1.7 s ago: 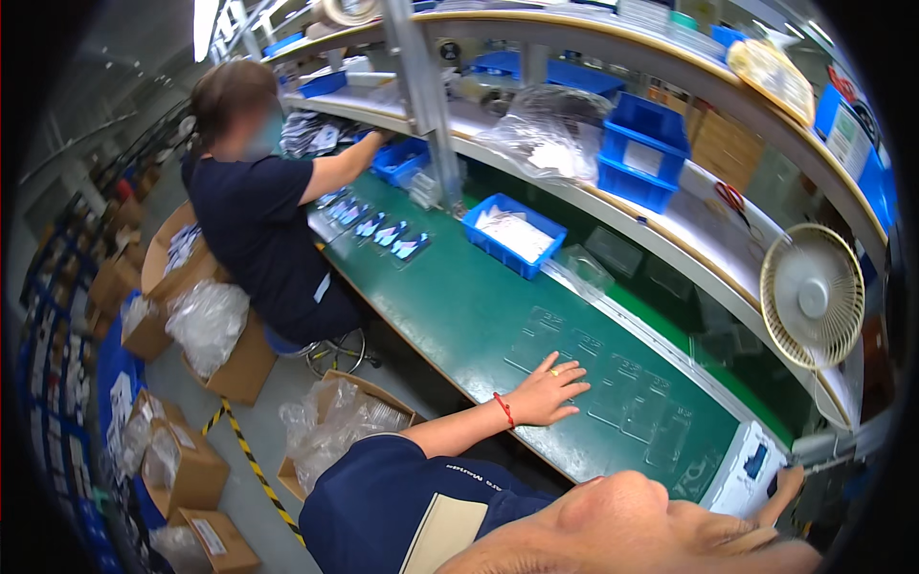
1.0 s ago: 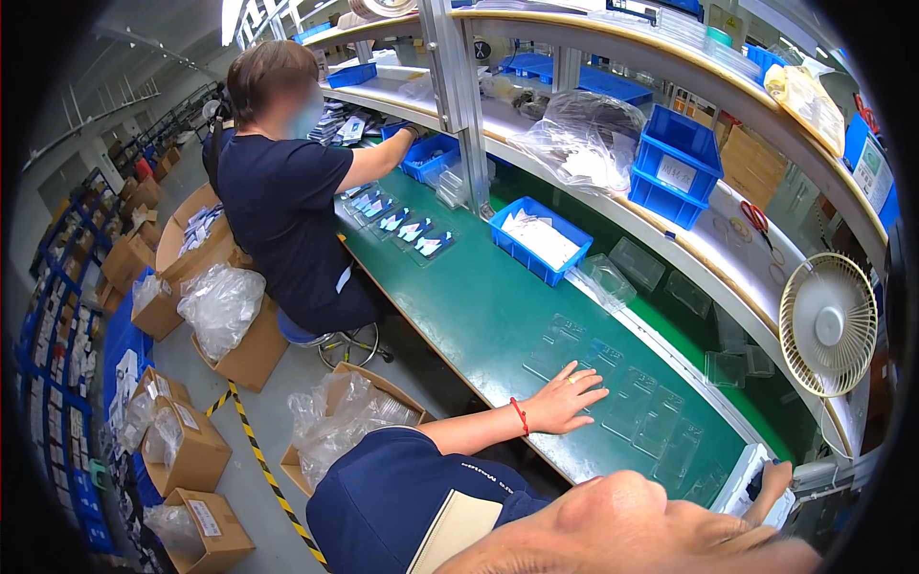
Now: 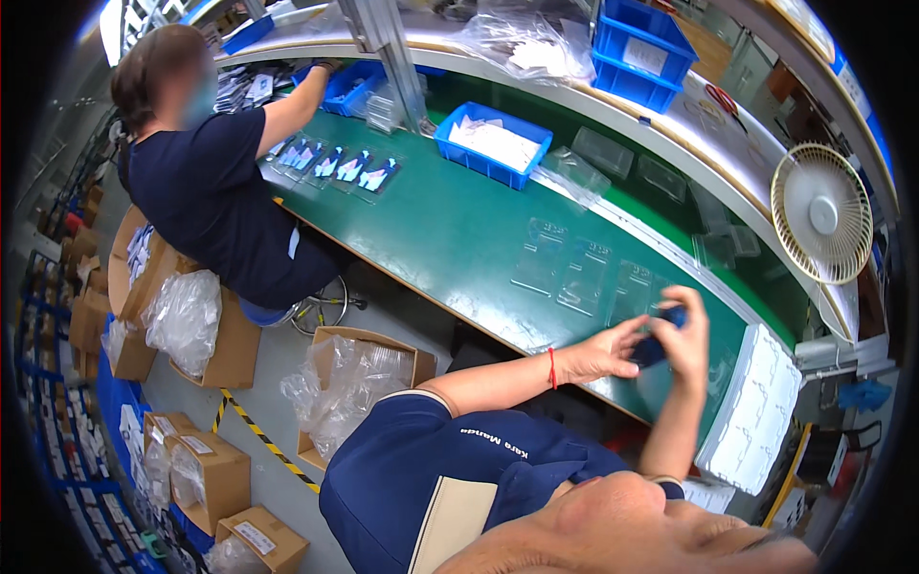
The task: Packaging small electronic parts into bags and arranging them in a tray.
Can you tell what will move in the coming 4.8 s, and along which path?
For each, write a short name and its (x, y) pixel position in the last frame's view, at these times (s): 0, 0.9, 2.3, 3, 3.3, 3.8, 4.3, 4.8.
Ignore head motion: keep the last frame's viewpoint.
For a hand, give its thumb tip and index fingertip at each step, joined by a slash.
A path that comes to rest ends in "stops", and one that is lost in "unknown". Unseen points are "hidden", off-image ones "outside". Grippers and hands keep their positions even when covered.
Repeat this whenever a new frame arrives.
blue L-shaped battery: hidden (510, 282) (602, 278) stops
blue L-shaped battery: hidden hidden (578, 304) (624, 310) stops
blue L-shaped battery: hidden hidden hidden (584, 308) (614, 332) (657, 324) stops
blue L-shaped battery: hidden hidden hidden hidden (590, 316) (595, 312) (696, 346) (686, 347)
blue L-shaped battery: hidden (484, 283) (539, 293) (565, 299) (581, 304) (584, 302) (600, 315) (620, 327)
left hand: (632, 371)/(650, 325) (509, 305)/(515, 277) (563, 320)/(565, 297) (583, 331)/(587, 304) (596, 339)/(597, 312) (594, 330)/(599, 307) (606, 339)/(603, 297) (621, 348)/(620, 303)
right hand: (664, 321)/(674, 296) (543, 259)/(566, 248) (592, 294)/(599, 280) (626, 311)/(633, 310) (625, 324)/(628, 316) (658, 328)/(665, 326) (694, 344)/(698, 343) (653, 351)/(661, 343)

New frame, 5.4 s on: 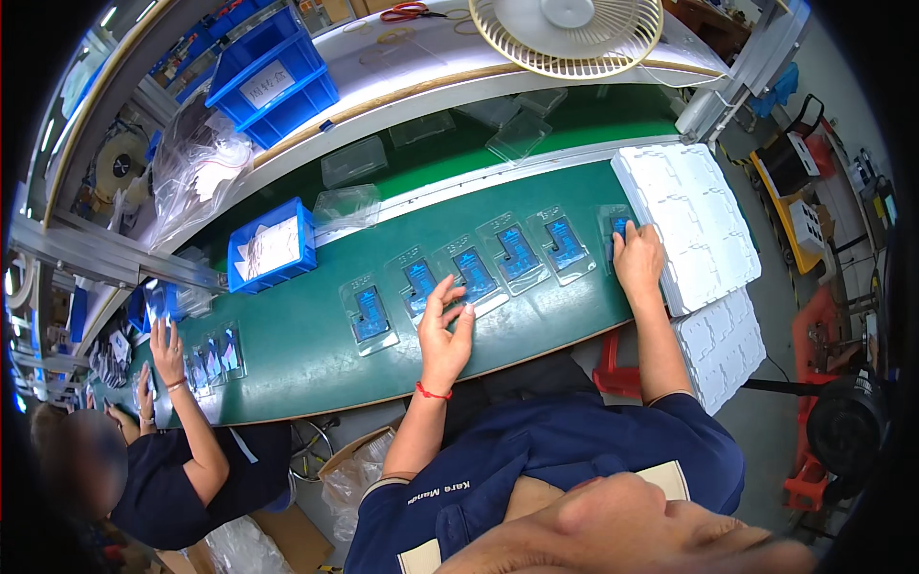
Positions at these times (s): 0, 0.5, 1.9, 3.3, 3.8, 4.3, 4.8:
clear plastic blister tray: (368, 314) (362, 321) (307, 334) stops
clear plastic blister tray: (616, 237) (592, 221) (517, 257) stops
blue L-shaped battery: (370, 314) (361, 325) (311, 329) stops
blue L-shaped battery: (620, 231) (597, 215) (520, 255) stops
white triangular piece: hidden hidden hidden hidden hidden (360, 327) (433, 306)
left hand: (470, 307)/(451, 277) (426, 297)/(400, 279) (279, 238)/(268, 232) (320, 353)/(321, 349) (343, 344)/(332, 331) (363, 331)/(347, 314) (319, 271)/(309, 262)
right hand: (620, 236)/(631, 219) (594, 225)/(601, 204) (515, 266)/(525, 231) (326, 333)/(325, 328) (350, 320)/(345, 311) (397, 320)/(394, 311) (429, 306)/(425, 295)

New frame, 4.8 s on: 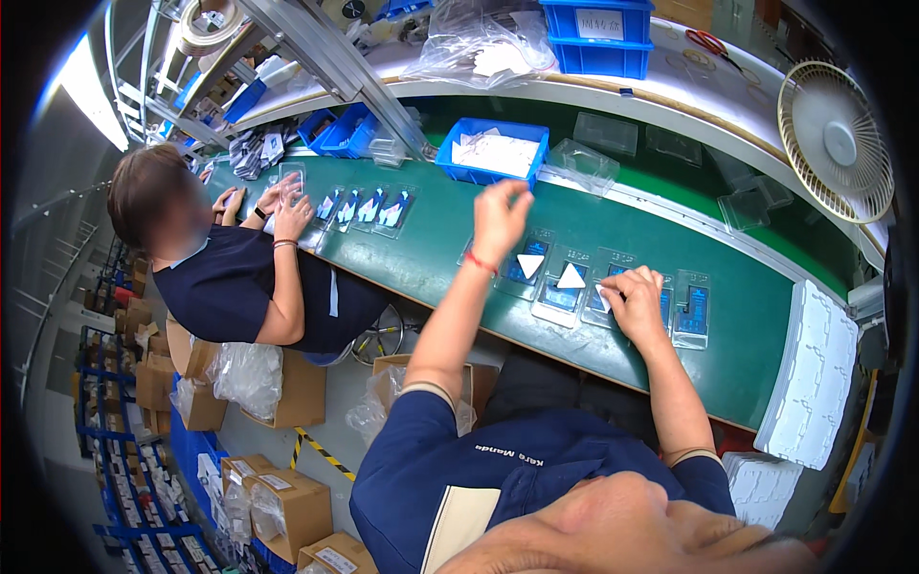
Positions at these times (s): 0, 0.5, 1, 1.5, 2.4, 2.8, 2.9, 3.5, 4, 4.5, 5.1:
clear plastic blister tray: (487, 242) (487, 242) (487, 242) (487, 242) (487, 242) (487, 242) (487, 242) (486, 239) (433, 219) (393, 217) (393, 217)
clear plastic blister tray: (527, 264) (527, 264) (527, 264) (527, 264) (527, 264) (527, 264) (527, 264) (524, 252) (467, 230) (424, 230) (398, 222)
clear plastic blister tray: (564, 288) (564, 288) (564, 288) (564, 288) (564, 288) (564, 288) (564, 288) (560, 286) (493, 256) (465, 238) (425, 234)
clear plastic blister tray: (607, 286) (607, 286) (607, 286) (607, 286) (607, 286) (607, 286) (607, 286) (607, 286) (533, 257) (497, 246) (458, 237)
clear plastic blister tray: (661, 304) (661, 304) (661, 304) (661, 304) (661, 304) (661, 304) (661, 304) (643, 308) (571, 276) (527, 261) (493, 248)
clear plastic blister tray: (692, 310) (692, 310) (692, 310) (692, 310) (692, 310) (692, 310) (692, 310) (684, 300) (619, 276) (573, 261) (538, 251)
blue L-shaped battery: (491, 241) (491, 241) (491, 241) (491, 241) (491, 241) (491, 241) (491, 241) (491, 240) (434, 218) (395, 216) (395, 216)
blue L-shaped battery: (530, 261) (530, 261) (530, 261) (530, 261) (530, 261) (530, 261) (530, 261) (494, 241) (470, 228) (437, 224) (400, 221)
blue L-shaped battery: (566, 287) (566, 287) (566, 287) (566, 287) (566, 287) (566, 287) (566, 287) (564, 285) (495, 254) (463, 244) (427, 233)
blue L-shaped battery: (610, 284) (610, 284) (610, 284) (610, 284) (610, 284) (610, 284) (610, 284) (610, 284) (536, 257) (498, 246) (459, 236)
blue L-shaped battery: (663, 306) (663, 306) (663, 306) (663, 306) (663, 306) (663, 306) (663, 306) (646, 307) (576, 275) (530, 262) (495, 249)
blue L-shaped battery: (695, 310) (695, 310) (695, 310) (695, 310) (695, 310) (695, 310) (695, 310) (688, 300) (625, 275) (578, 261) (542, 252)
white triangular piece: (487, 246) (487, 246) (487, 246) (487, 246) (487, 246) (487, 246) (487, 245) (486, 245) (433, 220) (396, 219) (396, 219)
white triangular piece: (528, 264) (528, 264) (528, 264) (528, 264) (528, 264) (528, 264) (528, 264) (494, 245) (470, 232) (438, 227) (400, 222)
white triangular piece: (570, 278) (570, 278) (570, 278) (570, 278) (570, 278) (570, 278) (570, 278) (567, 279) (498, 246) (468, 237) (431, 228)
white triangular piece: (603, 296) (600, 295) (600, 295) (600, 295) (600, 295) (600, 295) (600, 295) (600, 295) (529, 261) (490, 250) (455, 238)
white triangular piece: hidden hidden (501, 134) (612, 258) (643, 300) (642, 308) (642, 308) (634, 304) (566, 270) (521, 257) (487, 244)
white triangular piece: hidden hidden hidden hidden hidden (696, 295) (700, 296) hidden hidden hidden (541, 249)
left hand: (531, 200)/(526, 186) (509, 159)/(506, 152) (496, 135)/(496, 130) (614, 261)/(615, 253) (635, 296)/(637, 290) (583, 228)/(585, 225) (529, 175)/(529, 171) (557, 267)/(530, 235) (483, 230)/(464, 213) (472, 216)/(461, 204) (673, 275)/(675, 262)
right hand: (603, 293)/(606, 282) (609, 285)/(614, 277) (611, 283)/(615, 277) (645, 282)/(650, 284) (653, 288)/(652, 285) (691, 295)/(692, 293) (697, 308)/(703, 304) (636, 356)/(647, 307) (568, 318)/(580, 275) (524, 300)/(538, 258) (738, 328)/(758, 319)

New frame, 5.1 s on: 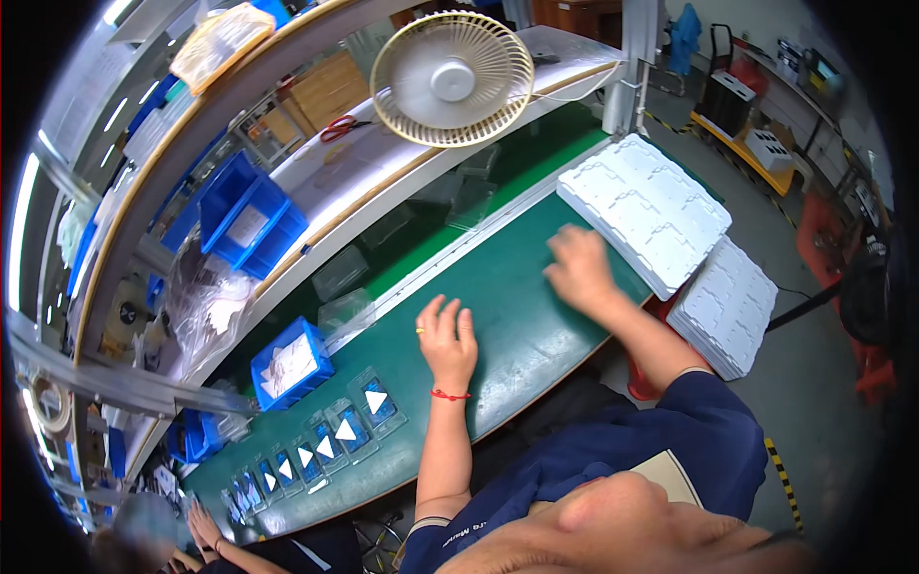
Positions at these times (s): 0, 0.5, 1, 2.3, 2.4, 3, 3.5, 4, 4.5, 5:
white molded tray: (643, 212) (645, 207) (741, 215) (726, 310) (718, 309) stops
clear plastic blister tray: hidden hidden hidden hidden (467, 208) (460, 214) (453, 317) (455, 303) (481, 311) (493, 301)
clear plastic blister tray: hidden hidden hidden hidden hidden hidden (459, 313) (464, 295) (486, 294) (573, 267)
left hand: (464, 314)/(456, 305) (476, 325)/(472, 323) (465, 325)/(461, 322) (471, 321)/(470, 320) (481, 303)/(480, 302) (461, 302)/(463, 301) (452, 301)/(457, 301) (459, 303)/(464, 304) (485, 307)/(488, 310) (506, 302)/(508, 296)
right hand: (553, 273)/(557, 250) (626, 244)/(628, 231) (722, 227)/(729, 211) (725, 249)/(735, 250) (678, 196)/(687, 185) (468, 239)/(461, 224) (473, 327)/(470, 307) (479, 302)/(480, 283) (489, 308)/(479, 271) (549, 244)/(545, 208)

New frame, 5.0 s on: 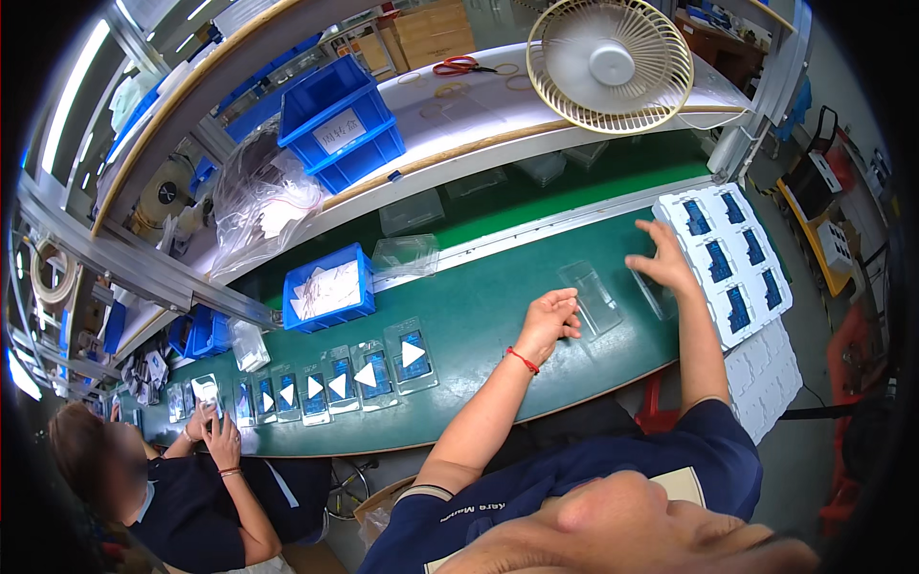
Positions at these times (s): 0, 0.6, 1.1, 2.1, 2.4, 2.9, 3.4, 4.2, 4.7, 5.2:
clear plastic blister tray: hidden hidden (544, 243) (523, 320) (510, 326) (546, 313) stops
clear plastic blister tray: hidden hidden (546, 245) (529, 317) (543, 299) (524, 311) (531, 324) (568, 293) (581, 291) (581, 291)
clear plastic blister tray: hidden hidden hidden hidden hidden hidden (502, 311) (501, 319) (483, 315) (467, 321)
left hand: (573, 299)/(575, 293) (582, 315)/(587, 306) (531, 276)/(532, 270) (509, 314)/(509, 317) (494, 310)/(493, 312) (515, 316)/(519, 313) (517, 318)/(518, 323) (503, 309)/(508, 313) (423, 316)/(418, 312) (427, 318)/(420, 313)
right hand: (631, 258)/(638, 221) (560, 142)/(595, 125) (554, 274)/(550, 224) (525, 317)/(517, 289) (538, 303)/(533, 275) (526, 328)/(524, 273) (523, 336)/(523, 277) (561, 301)/(568, 254) (463, 342)/(469, 297) (463, 353)/(457, 312)

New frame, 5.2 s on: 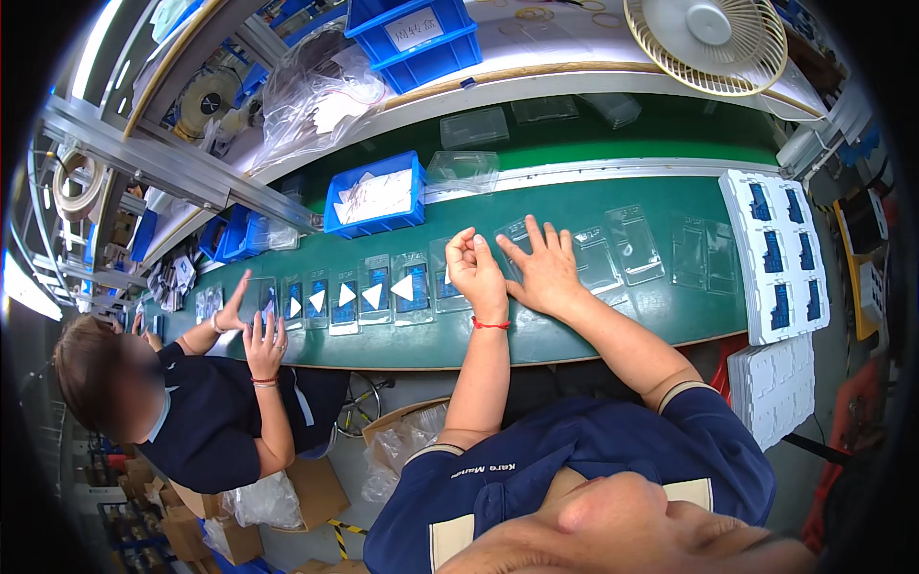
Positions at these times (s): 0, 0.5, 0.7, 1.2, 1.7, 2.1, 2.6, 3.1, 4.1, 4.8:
clear plastic blister tray: (517, 247) (517, 243) (499, 249) (522, 258) (510, 251) (522, 248) (584, 245) stops
clear plastic blister tray: hidden (525, 234) (528, 245) (571, 252) (556, 249) stops
blue L-shaped battery: (813, 300) (813, 300) (813, 300) (813, 300) (813, 300) (813, 300) (812, 300) (811, 301) (783, 288) (809, 231)
blue L-shaped battery: (780, 306) (780, 306) (780, 306) (780, 306) (780, 306) (780, 306) (780, 306) (780, 306) (785, 296) (812, 234)
left hand: (477, 237)/(471, 231) (505, 236)/(511, 237) (492, 236)/(498, 239) (491, 249)/(485, 245) (559, 279)/(542, 263) (548, 272)/(534, 260) (529, 266)/(521, 255) (529, 263)/(526, 261) stops
right hand: (508, 280)/(508, 236) (519, 249)/(519, 209) (520, 241)/(520, 207) (580, 322)/(586, 258) (618, 290)/(634, 242) (699, 253)/(717, 232) (795, 272)/(804, 268) (807, 286)/(818, 290) (772, 287)/(788, 288) (797, 239)/(814, 236)

